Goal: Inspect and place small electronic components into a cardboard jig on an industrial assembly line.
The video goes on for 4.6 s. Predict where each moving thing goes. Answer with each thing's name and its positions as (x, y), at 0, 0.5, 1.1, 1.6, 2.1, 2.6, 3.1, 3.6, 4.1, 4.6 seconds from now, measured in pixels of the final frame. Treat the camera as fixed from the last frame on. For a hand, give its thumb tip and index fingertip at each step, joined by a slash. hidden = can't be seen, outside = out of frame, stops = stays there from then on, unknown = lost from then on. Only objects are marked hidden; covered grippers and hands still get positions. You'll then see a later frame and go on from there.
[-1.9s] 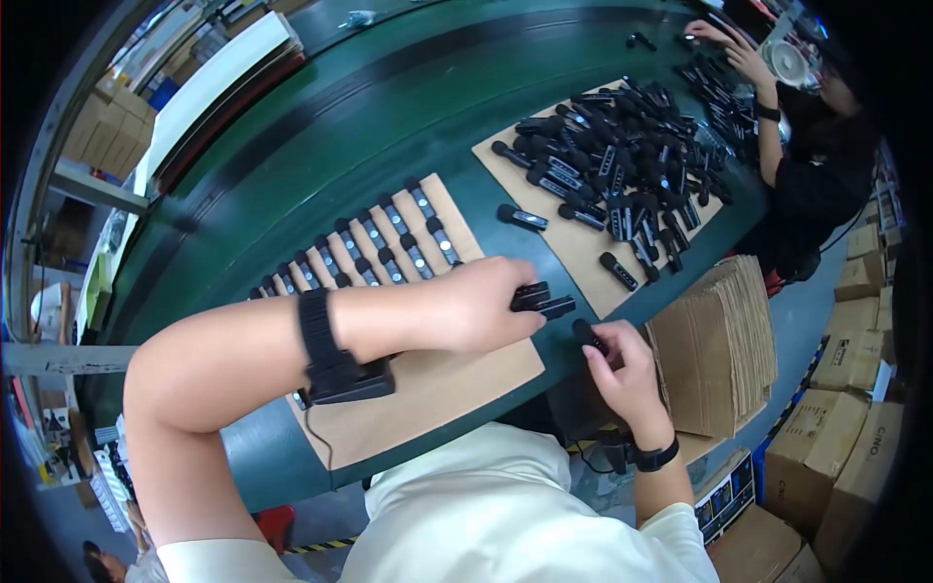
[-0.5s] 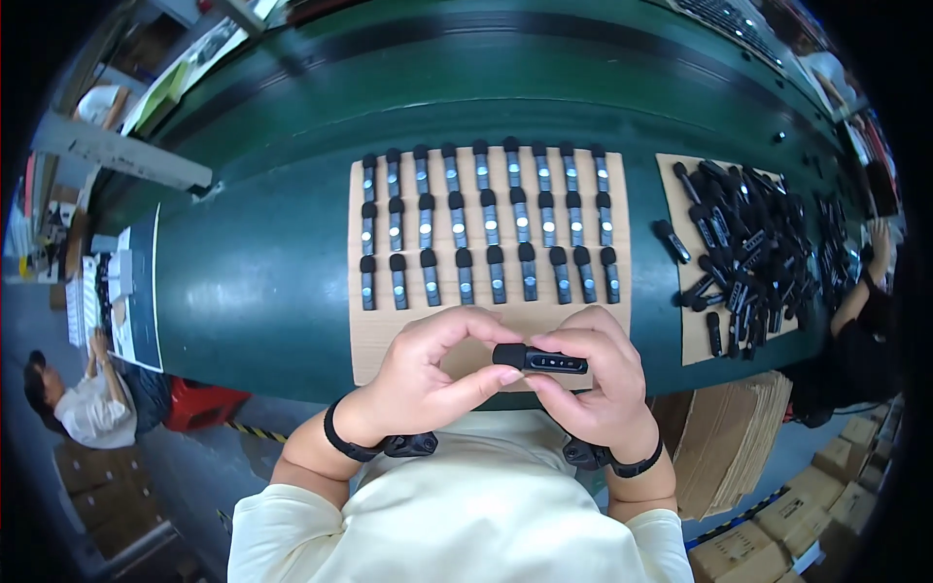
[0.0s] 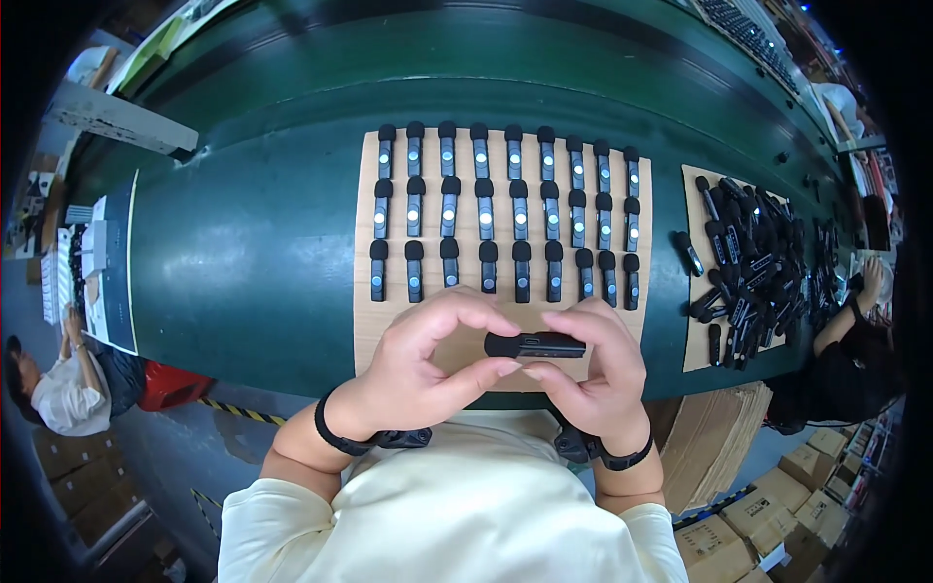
small black microphone: (535, 345) (537, 340) (373, 350) (371, 338) (376, 329) (370, 332) (374, 341) (380, 333) stops
left hand: (505, 373)/(509, 326) (509, 360)/(512, 319) (377, 354)/(374, 328) (376, 329)/(377, 311) (374, 352)/(361, 333) (380, 371)/(380, 340) (361, 379)/(376, 349) (359, 372)/(366, 337) (382, 401)/(351, 326) (385, 397)/(357, 326)
right hand: (527, 366)/(541, 330) (546, 359)/(563, 330) (586, 360)/(588, 342) (724, 338)/(715, 346) (727, 337)/(721, 339) (623, 337)/(619, 344) (783, 372)/(768, 376) (767, 354)/(756, 357) (614, 391)/(645, 349) (605, 390)/(635, 346)

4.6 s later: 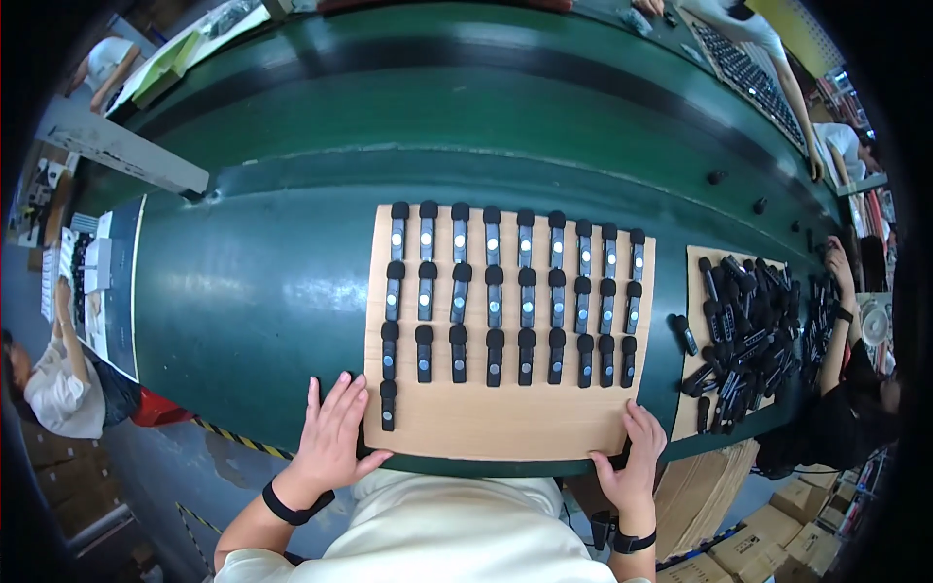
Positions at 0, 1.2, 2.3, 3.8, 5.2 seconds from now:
small black microphone: (716, 176) (716, 176) (554, 400) (506, 447) (426, 410)
left hand: (386, 454)/(363, 390) (380, 443)/(356, 388) (488, 449)/(499, 396) (501, 460)/(505, 439) (383, 440)/(366, 396)
right hand: (596, 455)/(627, 417) (708, 306)/(722, 269) (583, 427)/(591, 402) (512, 467)/(520, 445) (627, 447)/(598, 437)

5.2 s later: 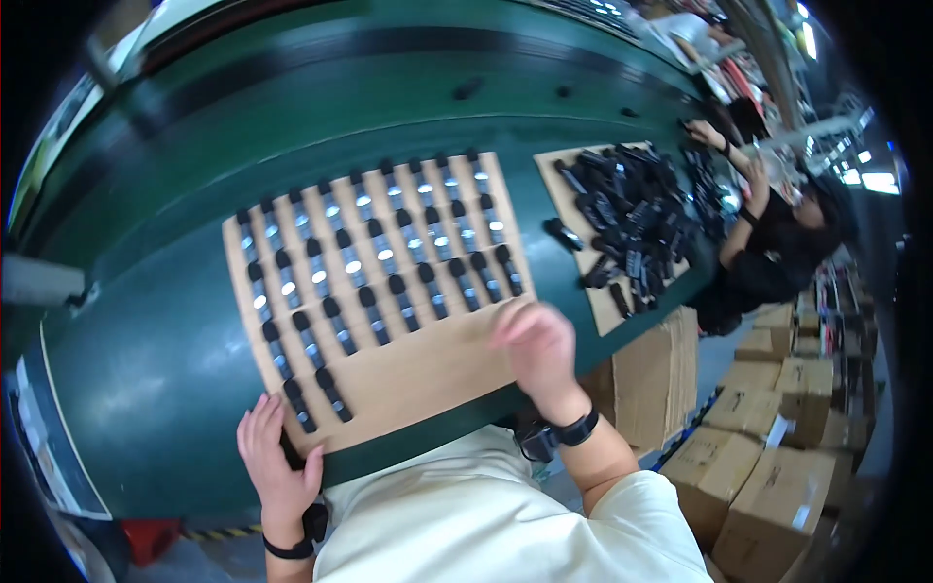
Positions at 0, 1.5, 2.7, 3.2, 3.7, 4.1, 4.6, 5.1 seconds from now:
small black microphone: (466, 90) (426, 90) (420, 407) (409, 399) (363, 398) (360, 373) (369, 372) (369, 372)
small black microphone: (628, 112) (628, 112) (628, 112) (628, 112) (628, 112) (628, 112) (628, 112) (528, 98)
left hand: (316, 446)/(279, 406) (308, 446)/(273, 413) (417, 409)/(409, 381) (409, 404)/(396, 371) (319, 432)/(287, 401) (286, 426)/(257, 400) (231, 433)/(216, 412) (137, 288)/(135, 256)
right hand: (543, 344)/(512, 349) (442, 95)/(438, 84) (432, 409)/(426, 374) (425, 396)/(424, 369) (402, 411)/(387, 402) (404, 407)/(387, 396) (568, 174)/(570, 160) (539, 107)/(528, 93)

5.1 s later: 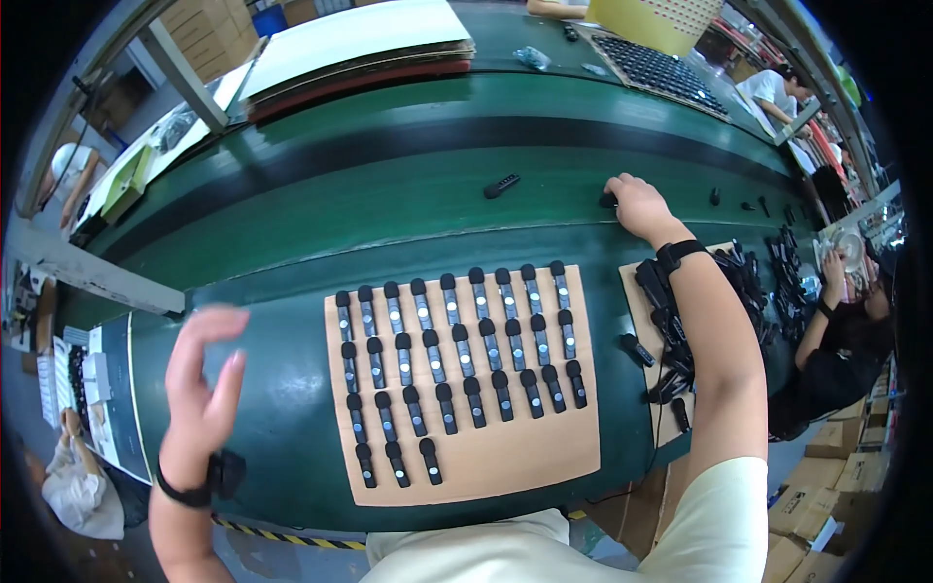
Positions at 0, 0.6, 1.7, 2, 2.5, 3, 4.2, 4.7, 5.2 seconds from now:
small black microphone: (501, 187) (479, 186) (462, 494) (458, 491) (476, 488) (468, 466) (452, 456) stops
small black microphone: (609, 200) hidden (519, 522) (521, 519) (512, 516) (483, 513) (454, 490) stops
left hand: (237, 356)/(238, 331) (327, 270)/(330, 257) (464, 508)/(462, 484) (468, 504)/(462, 478) (456, 496)/(457, 477) (409, 478)/(403, 464) (445, 505)/(439, 479) stops
right hand: (621, 206)/(611, 191) (504, 183)/(491, 170) (478, 504)/(476, 484) (475, 501)/(476, 483) (479, 501)/(477, 484) (487, 497)/(476, 486) (476, 500)/(472, 469) (471, 499)/(463, 479) (470, 496)/(462, 475)

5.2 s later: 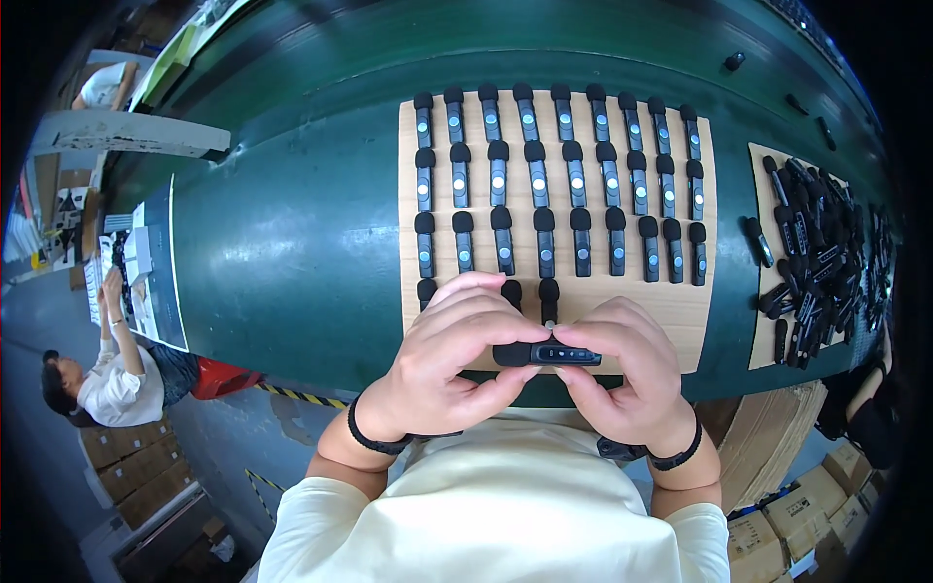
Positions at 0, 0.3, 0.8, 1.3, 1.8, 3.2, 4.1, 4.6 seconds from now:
small black microphone: (547, 354) (546, 356) (566, 353) (583, 325) (587, 304) (597, 304) stops
small black microphone: (735, 61) (735, 61) (735, 61) (735, 61) (735, 61) (618, 22) (590, 335) (587, 354)
small black microphone: (796, 103) (796, 103) (796, 103) (796, 103) (796, 103) hidden (702, 369) (683, 389)
left hand: (523, 365)/(539, 332) (527, 368)/(540, 336) (551, 371)/(555, 331) (538, 365)/(552, 325) (539, 368)/(551, 330) (379, 296)/(378, 290) (535, 348)/(542, 307) (562, 357)/(574, 320)
right hand: (560, 366)/(561, 332) (563, 367)/(561, 334) (574, 371)/(582, 335) (588, 366)/(585, 349) (598, 354)/(591, 334) (646, 26)/(633, 13) (587, 348)/(593, 309) (581, 367)/(597, 329)

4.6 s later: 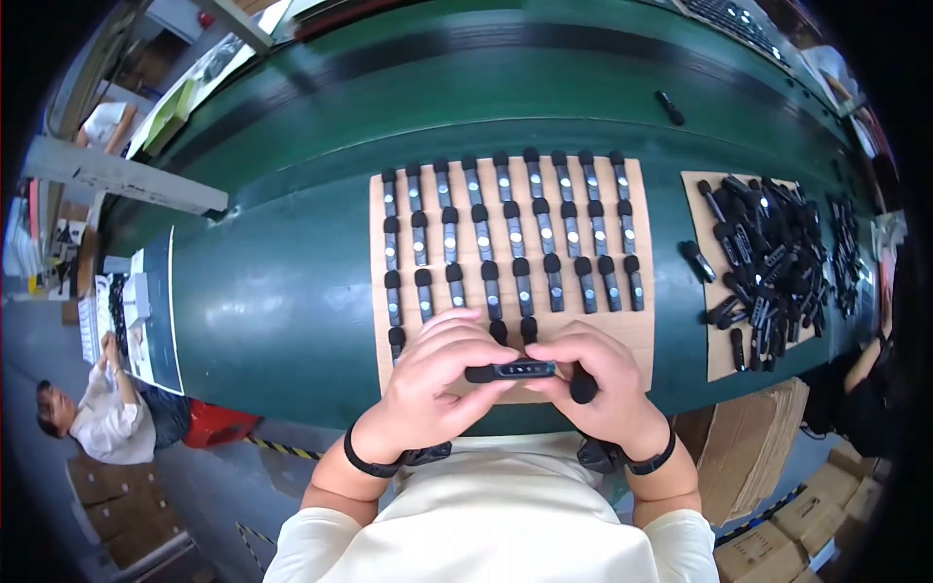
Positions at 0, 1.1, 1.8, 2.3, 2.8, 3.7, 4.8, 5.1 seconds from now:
small black microphone: (510, 370) (592, 357) (559, 343) (562, 326) stops
small black microphone: (582, 383) (627, 396) (583, 390) (542, 356) (523, 366) (563, 363) (592, 348) (592, 348)
left hand: (505, 382)/(507, 349) (469, 376)/(469, 351) (488, 382)/(489, 359) (521, 383)/(527, 348) (519, 387)/(520, 352) (505, 383)/(509, 363) (355, 116)/(356, 102) (422, 100)/(430, 88)
right hand: (523, 390)/(529, 355) (603, 382)/(600, 362) (571, 385)/(570, 360) (544, 376)/(545, 327) (548, 378)/(554, 348) (569, 382)/(569, 360) (647, 402)/(648, 385) (646, 405)/(657, 383)

